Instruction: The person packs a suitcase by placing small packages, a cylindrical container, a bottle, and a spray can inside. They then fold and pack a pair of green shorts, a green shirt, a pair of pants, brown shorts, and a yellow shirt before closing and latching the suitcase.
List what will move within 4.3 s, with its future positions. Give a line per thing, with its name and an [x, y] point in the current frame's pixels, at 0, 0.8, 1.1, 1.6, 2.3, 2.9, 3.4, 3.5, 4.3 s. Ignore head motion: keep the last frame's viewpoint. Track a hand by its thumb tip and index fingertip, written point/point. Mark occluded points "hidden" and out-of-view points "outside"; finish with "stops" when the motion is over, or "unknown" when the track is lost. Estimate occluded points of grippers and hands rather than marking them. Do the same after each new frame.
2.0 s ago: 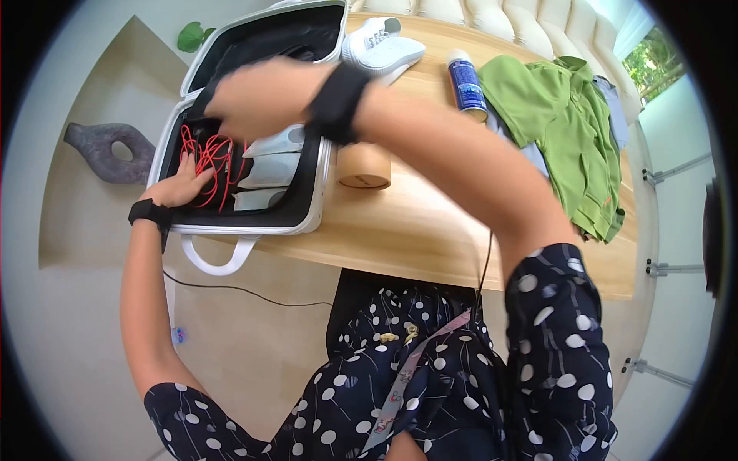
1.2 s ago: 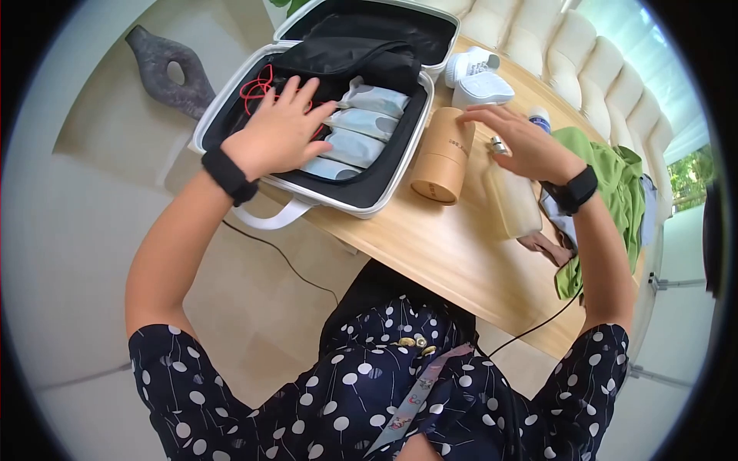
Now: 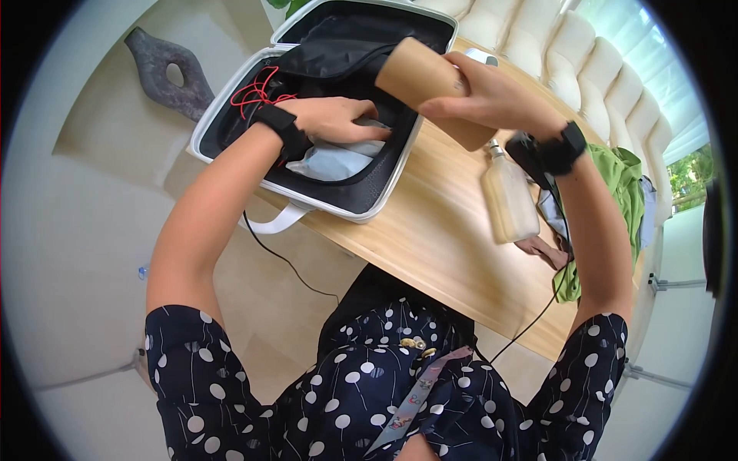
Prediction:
brown cardboard cylinder: [438, 92] [351, 98] [363, 97] [380, 109] stops
blue spray can: [541, 140] [541, 140] [541, 140] [541, 140] [526, 94] [339, 78] [341, 82] [346, 79] [336, 123]
light blue tissue packet: [371, 126] hidden hidden [367, 137] [362, 141] [361, 146] [359, 145] [351, 149] [337, 154]
light blue tissue packets: [333, 163] [331, 177] [330, 176] [329, 172] [326, 175] [328, 182] stops
left hand: [386, 135]/[368, 120] [373, 159]/[359, 135] [367, 162]/[361, 134] [364, 157]/[353, 125] [365, 164]/[356, 134] [357, 178]/[365, 136] [350, 173]/[359, 124] [344, 171]/[358, 128] [313, 152]/[318, 139]
right hand: [426, 110]/[442, 71] [343, 115]/[368, 99] [349, 119]/[373, 96] [522, 83]/[537, 85] [511, 75]/[514, 71] [319, 85]/[321, 42] [320, 91]/[322, 48] [324, 88]/[330, 48] [344, 137]/[333, 109]

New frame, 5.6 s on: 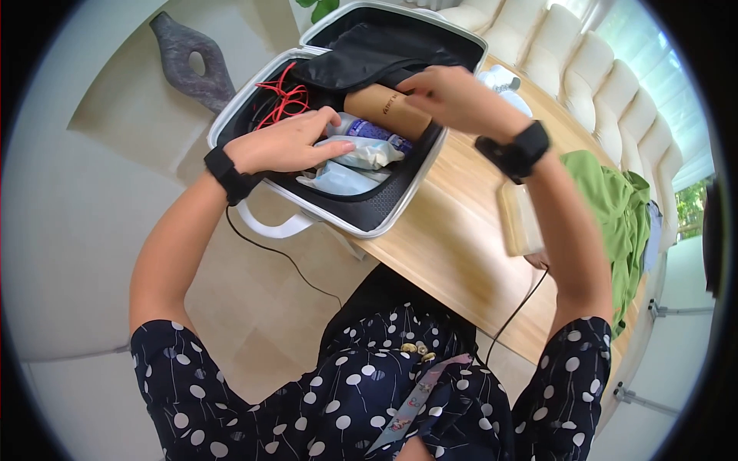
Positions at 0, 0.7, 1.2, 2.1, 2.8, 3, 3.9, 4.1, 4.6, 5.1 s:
frosted pump bottle: [520, 217] [518, 213] [514, 176] [286, 132] [312, 93] [317, 73] [370, 67] [375, 74] [381, 78] [370, 96]
light blue tissue packet: [364, 151] [379, 174] [358, 154] [358, 154] [358, 154] [358, 154] [337, 129] [283, 107] [276, 111] [264, 116]
left hand: [350, 149]/[330, 136] [356, 171]/[391, 167] [256, 129]/[257, 117] [251, 110]/[260, 108] [247, 106]/[242, 90] [299, 139]/[300, 116] [338, 157]/[344, 127] [290, 123]/[285, 99] [314, 141]/[306, 106] [334, 204]/[354, 168]
right hand: [412, 99]/[408, 91] [507, 221]/[532, 183] [517, 183]/[528, 144] [272, 147]/[302, 126] [330, 109]/[313, 65] [334, 91]/[316, 42] [386, 88]/[367, 32] [386, 95]/[373, 40] [390, 99]/[378, 41] [368, 111]/[368, 61]

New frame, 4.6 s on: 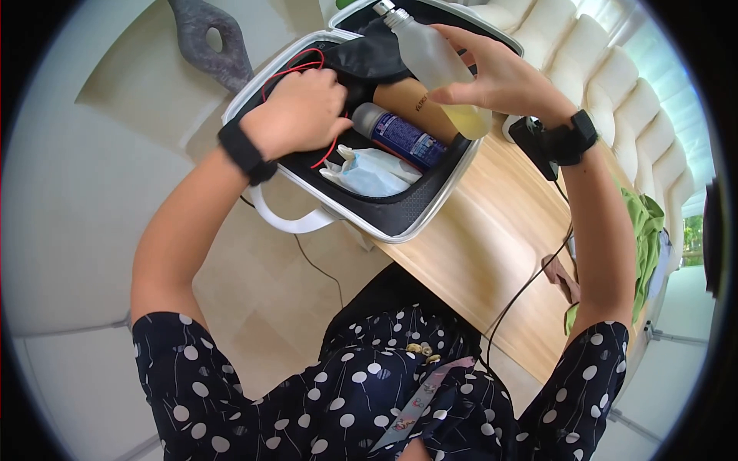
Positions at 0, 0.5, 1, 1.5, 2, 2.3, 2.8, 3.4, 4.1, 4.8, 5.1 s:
frosted pump bottle: [438, 71] [416, 88] [404, 86] [383, 96] [391, 100] [371, 114] [360, 141] [356, 157] [367, 171] [370, 168] [374, 175]
light blue tissue packets: [370, 172] [376, 179] [315, 119] [328, 105] [302, 116] [302, 116] [302, 116] [302, 116] [302, 116] [317, 89] [337, 127]
light blue tissue packet: hidden hidden [363, 181] [363, 181] [365, 181] [343, 168] [348, 175] [327, 175] [332, 180] [324, 174] [324, 174]
left hand: [345, 128]/[339, 89] [362, 196]/[384, 160] [282, 132]/[314, 95] [325, 143]/[349, 96] [341, 194]/[352, 167] [300, 163]/[312, 147] [329, 169]/[349, 151] [300, 161]/[299, 157] [321, 163]/[323, 161] [308, 112]/[299, 58] [315, 113]/[325, 85]
right hand: [437, 95]/[427, 31] [409, 103]/[410, 50] [393, 105]/[411, 53] [371, 116]/[392, 67] [382, 121]/[396, 67] [363, 127]/[371, 79] [360, 162]/[357, 110] [358, 191]/[356, 133] [381, 185]/[369, 151] [400, 187]/[391, 162] [400, 187]/[392, 162]

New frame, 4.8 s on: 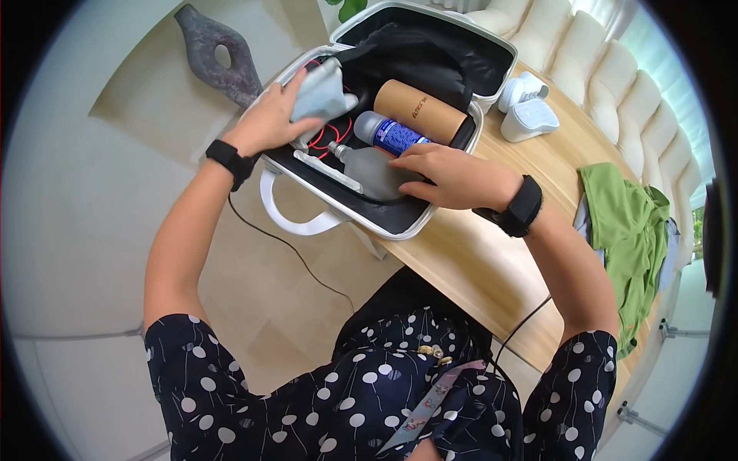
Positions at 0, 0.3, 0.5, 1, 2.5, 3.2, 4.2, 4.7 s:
light blue tissue packets: [322, 98] [343, 134] [359, 140] [348, 143] [307, 134] [336, 148] hidden hidden
black zippered suitcase divider flap: [404, 58] [404, 58] [404, 58] [404, 58] [404, 58] [388, 63] [339, 110] [352, 116]
left hand: [314, 121]/[303, 69] [321, 122]/[329, 95] [339, 130]/[346, 99] [336, 120]/[348, 94] [297, 121]/[302, 107] [339, 147]/[320, 105] [289, 151]/[296, 138] [280, 140]/[287, 127]
right hand: [406, 190]/[397, 166] [407, 190]/[398, 167] [407, 184]/[398, 166] [378, 157]/[354, 124] [329, 169]/[329, 143] [419, 72]/[408, 55] [369, 174]/[366, 134] [356, 180]/[354, 149]

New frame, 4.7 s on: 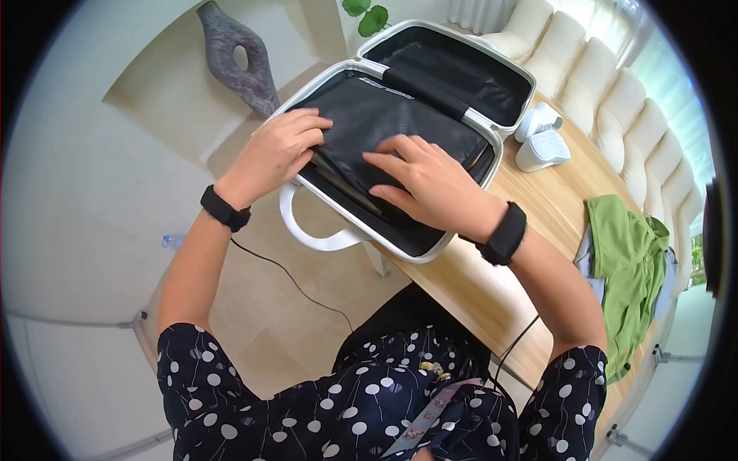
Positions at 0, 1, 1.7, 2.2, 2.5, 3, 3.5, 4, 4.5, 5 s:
left hand: [305, 149]/[314, 138] [337, 74]/[346, 68] [344, 69]/[347, 67] [281, 120]/[287, 117] [283, 150]/[281, 148] [306, 174]/[307, 169] [305, 182]/[322, 154] [413, 231]/[420, 216] [416, 225]/[412, 223] [418, 224]/[414, 221]

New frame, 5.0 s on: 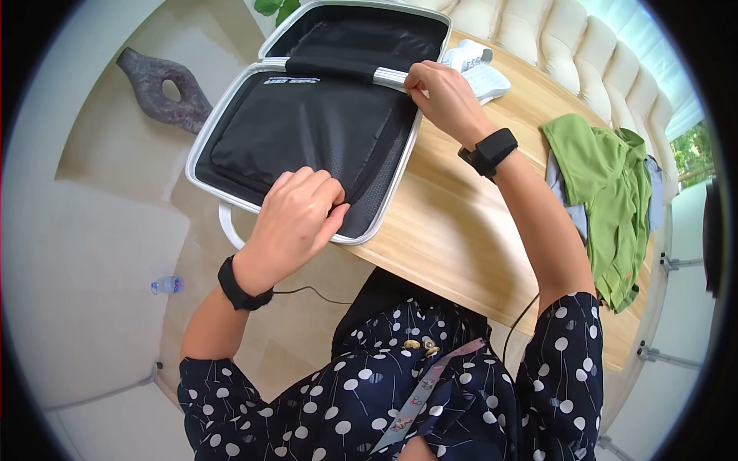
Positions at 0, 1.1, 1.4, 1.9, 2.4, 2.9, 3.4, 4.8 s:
black zippered suitcase divider flap: [304, 138] [317, 148] stops
white canvas shoe: [488, 83] [488, 83] [488, 83] [488, 83] [488, 75] [522, 101] [544, 85] [551, 84]
white canvas shoe: [466, 56] [466, 56] [466, 56] [466, 56] [466, 56] [466, 56] [467, 40] [505, 125]
left hand: [341, 207]/[333, 206] [383, 230]/[384, 227] [394, 229]/[394, 217] [383, 216]/[380, 206] [377, 220]/[377, 210] [489, 103]/[491, 93] [468, 57]/[460, 45] [493, 84]/[523, 78]
right hand: [413, 86]/[414, 84] [495, 192]/[498, 166] [549, 232]/[555, 197] [548, 165]/[547, 133] [464, 96]/[471, 71] [534, 100]/[544, 94] [580, 107]/[564, 93] [593, 107]/[571, 91]

